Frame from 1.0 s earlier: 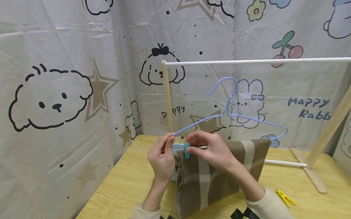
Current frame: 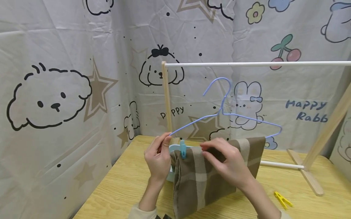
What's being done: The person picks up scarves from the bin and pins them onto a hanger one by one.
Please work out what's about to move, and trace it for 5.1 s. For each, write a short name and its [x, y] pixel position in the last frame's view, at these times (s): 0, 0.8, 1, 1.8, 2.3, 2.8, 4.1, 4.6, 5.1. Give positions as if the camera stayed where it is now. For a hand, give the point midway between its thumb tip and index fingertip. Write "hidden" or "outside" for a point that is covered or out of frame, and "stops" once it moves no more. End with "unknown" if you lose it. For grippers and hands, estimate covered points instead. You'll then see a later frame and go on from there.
light blue wire hanger: [220, 114] [214, 112] [213, 111] [213, 111] [213, 111] [213, 112] [214, 113] [216, 113] [217, 114]
yellow clothespin: [282, 200] [282, 200] [282, 200] [282, 200] [282, 200] [282, 200] [283, 185] [284, 173] [287, 162]
right hand: [201, 149] [235, 153] [243, 154] [258, 164] [262, 173] [269, 185] [274, 183] [276, 171] [279, 161]

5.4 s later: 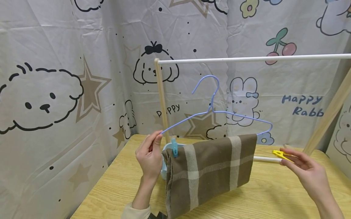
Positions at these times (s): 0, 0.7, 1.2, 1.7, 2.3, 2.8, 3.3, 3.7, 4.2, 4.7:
light blue wire hanger: [211, 111] [211, 112] [212, 113] [212, 112] [213, 114] [213, 115] [218, 118] [218, 118] [226, 120] [229, 122]
brown plaid scarf: [208, 173] [208, 173] [209, 173] [208, 173] [208, 175] [209, 176] [208, 177] [213, 178] [222, 182] [224, 183]
blue clothespin: [175, 148] [175, 148] [176, 148] [175, 148] [176, 149] [176, 150] [178, 151] [178, 151] [183, 153] [185, 154]
yellow clothespin: [282, 155] [278, 150] [271, 144] [263, 136] [257, 137] [257, 143] [256, 143] [263, 145] [276, 153] [278, 157]
left hand: [163, 133] [163, 133] [164, 133] [163, 133] [163, 133] [164, 133] [166, 134] [166, 134] [173, 135] [157, 132]
right hand: [279, 154] [276, 149] [270, 142] [263, 135] [256, 136] [255, 141] [254, 141] [268, 132] [275, 133] [278, 136]

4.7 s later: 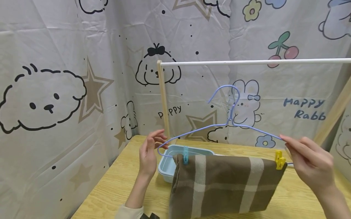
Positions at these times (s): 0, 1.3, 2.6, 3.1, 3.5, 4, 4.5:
light blue wire hanger: [230, 125] [251, 107] hidden hidden [295, 85] [296, 84] hidden
brown plaid scarf: [225, 186] [232, 175] hidden hidden [285, 149] [288, 146] hidden
blue clothespin: [186, 156] [196, 135] hidden hidden [251, 107] [253, 106] hidden
yellow clothespin: [280, 160] [296, 156] hidden hidden [346, 135] [347, 132] hidden
left hand: [159, 133] [171, 132] stops
right hand: [280, 139] [303, 132] unknown

